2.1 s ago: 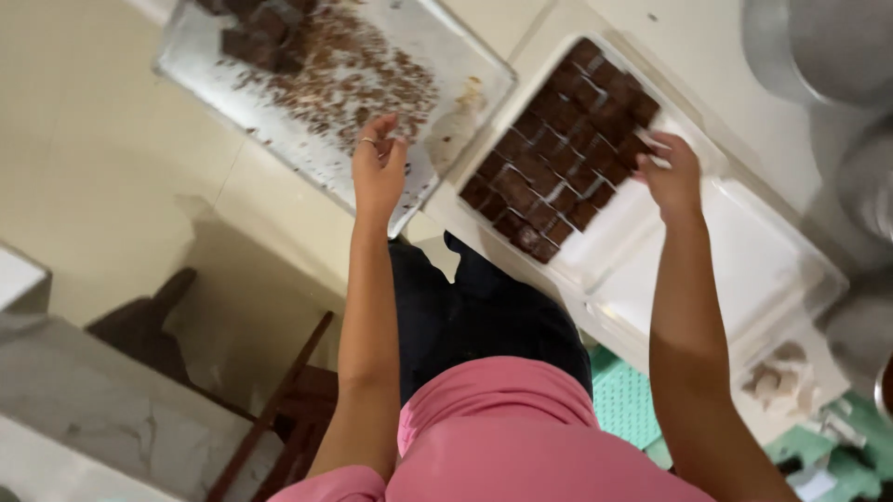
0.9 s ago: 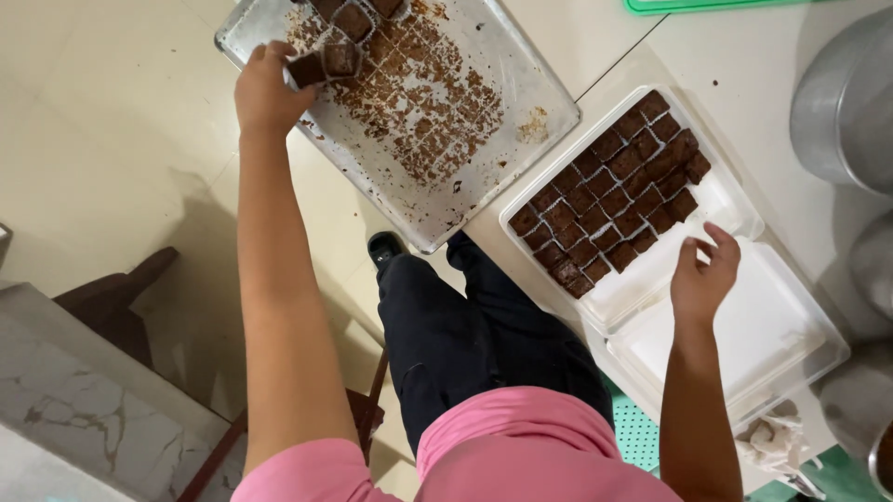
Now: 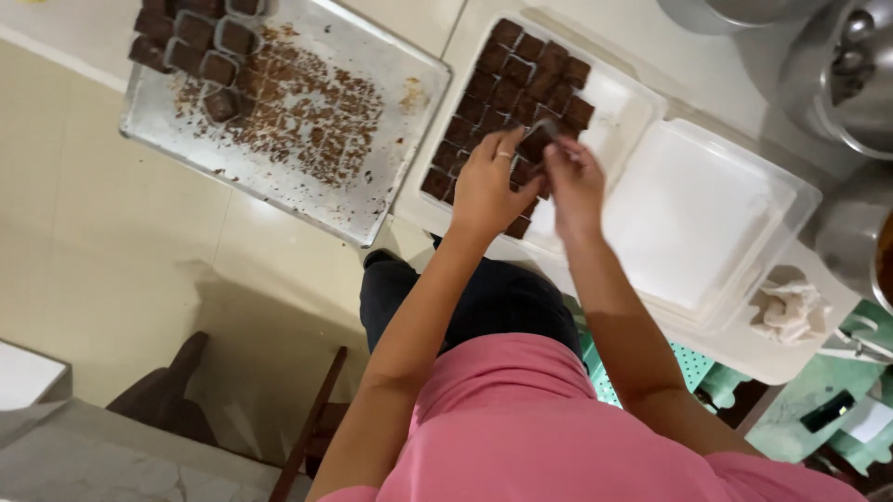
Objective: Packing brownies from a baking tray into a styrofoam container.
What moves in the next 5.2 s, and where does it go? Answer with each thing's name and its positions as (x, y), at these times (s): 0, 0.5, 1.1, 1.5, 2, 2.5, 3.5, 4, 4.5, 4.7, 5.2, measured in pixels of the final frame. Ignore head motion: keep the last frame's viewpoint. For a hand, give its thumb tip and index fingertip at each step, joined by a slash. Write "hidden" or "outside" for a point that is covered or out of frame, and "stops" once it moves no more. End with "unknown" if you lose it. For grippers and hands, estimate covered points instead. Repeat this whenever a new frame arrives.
square chocolate brownie: (537, 141) (615, 100) (608, 85) (600, 76) stops
square chocolate brownie: (220, 105) (220, 105) (220, 105) (219, 120) (214, 71) (217, 59) (594, 150) (597, 131) (612, 119) (613, 117) (615, 111)
square chocolate brownie: (218, 67) (218, 67) (218, 67) (218, 67) (184, 33) (198, 31) (604, 134) (624, 111) (640, 96) (640, 96) (632, 92)
left hand: (533, 179)/(520, 131) (478, 195)/(457, 161) (435, 185)/(420, 161) (231, 118)/(174, 109) (213, 63)/(155, 32) (221, 37)/(163, 24) (596, 157)/(594, 120) (565, 166)/(541, 92) (517, 182)/(487, 132) (519, 181)/(491, 134) (511, 186)/(484, 141)
right hand: (551, 150)/(554, 142) (624, 100)/(627, 107) (618, 85)/(613, 91) (583, 106)/(602, 88) (540, 110)/(554, 93) (531, 112)/(540, 93) (606, 142)/(604, 132) (627, 113)/(641, 108) (620, 122)/(653, 118) (613, 113)/(649, 114) (628, 103)/(649, 97)

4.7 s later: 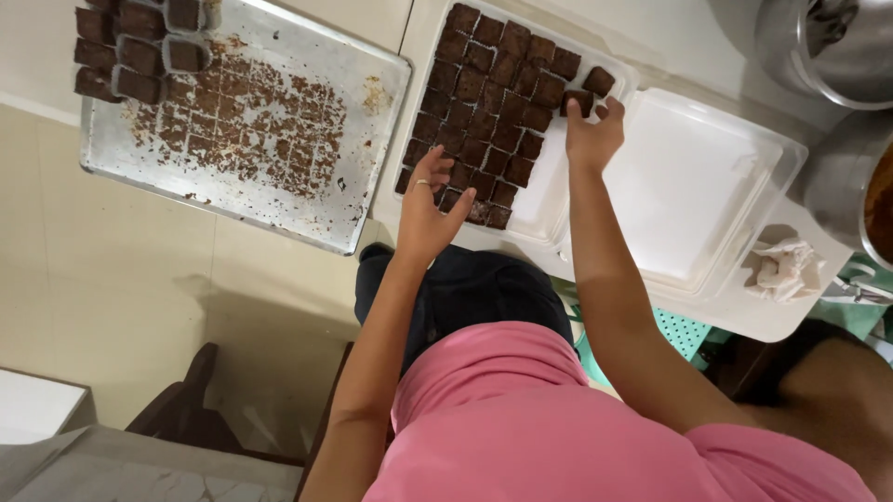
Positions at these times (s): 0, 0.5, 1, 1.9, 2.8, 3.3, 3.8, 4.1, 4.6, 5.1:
square chocolate brownie: (576, 103) (579, 96) (580, 89) (550, 82) stops
square chocolate brownie: (599, 81) (597, 72) (571, 60) stops
square chocolate brownie: (187, 56) (187, 56) (187, 56) (139, 26) (124, 14) (178, 44) (187, 55) (202, 58) (355, 142) (413, 170)
square chocolate brownie: (184, 13) (184, 13) (184, 13) (184, 13) outside (206, 32) (221, 37) (241, 47) (499, 141) (544, 134)
left hand: (471, 192)/(438, 147) (464, 198)/(432, 155) (422, 196)/(389, 162) (182, 31)/(119, 36) outside (192, 23)/(146, 21) (197, 65)/(158, 45) (206, 71)/(170, 45) (355, 152)/(329, 129) (417, 190)/(398, 162)
right hand: (572, 102)/(610, 98) (588, 89)/(610, 79) (590, 85)/(608, 81) (519, 110)/(541, 83) (496, 111)/(507, 88) (446, 87)/(444, 63) (223, 37)/outside (226, 37)/(186, 11) (458, 133)/(483, 119) (535, 125)/(553, 132)

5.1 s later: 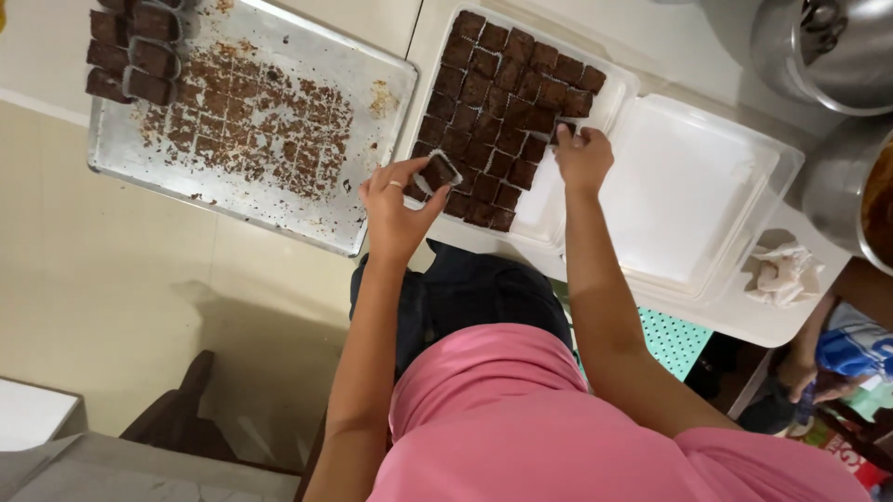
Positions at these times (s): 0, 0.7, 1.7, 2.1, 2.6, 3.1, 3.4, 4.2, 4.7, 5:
square chocolate brownie: (438, 172) (559, 168) (548, 139) stops
square chocolate brownie: (564, 134) (562, 114) stops
square chocolate brownie: (154, 59) (154, 59) (144, 42) (140, 35) (145, 55) (127, 63) (114, 62) (520, 241) (542, 180) (532, 176)
square chocolate brownie: (148, 88) (148, 88) hidden hidden hidden (120, 76) (115, 80) (501, 248) (439, 240) (425, 252)
left hand: (447, 193)/(428, 163) (562, 179)/(566, 152) (190, 129)/(149, 114) (154, 47)/(77, 17) (147, 48)/(76, 40) (135, 62)/(91, 50) (122, 58)/(83, 53) (499, 266)/(511, 222) (476, 250)/(456, 222) (457, 255)/(436, 236)
right hand: (561, 125)/(578, 132) (570, 175)/(576, 161) (540, 154)/(569, 130) (518, 156)/(544, 123) (512, 151)/(533, 116) (557, 153)/(581, 120) (562, 145)/(580, 112) (504, 266)/(497, 228) (536, 187)/(558, 183) (539, 185)/(558, 178)

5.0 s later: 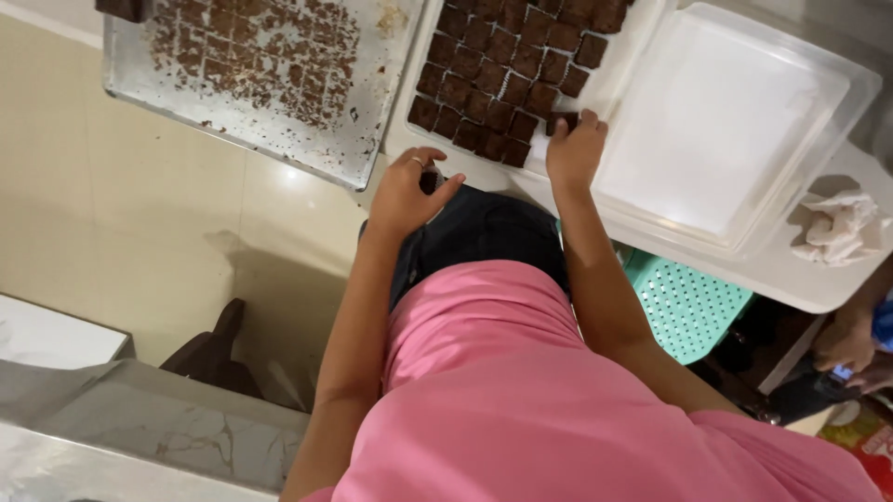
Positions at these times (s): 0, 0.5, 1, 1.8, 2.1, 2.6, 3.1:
square chocolate brownie: (561, 123) (571, 112) (581, 104) stops
square chocolate brownie: (430, 180) (459, 171) (508, 159) (573, 143) (572, 131) (566, 124) (566, 124)
left hand: (460, 178)/(440, 158) (480, 172)/(466, 152) (560, 152)/(574, 142) (508, 128)/(503, 86) (408, 142)/(388, 118) (328, 114)/(308, 93) outside
right hand: (563, 120)/(585, 112) (572, 108)/(587, 111) (667, 142)/(684, 138) (565, 167)/(605, 131) (570, 147)/(612, 101) (556, 138)/(608, 90) outside

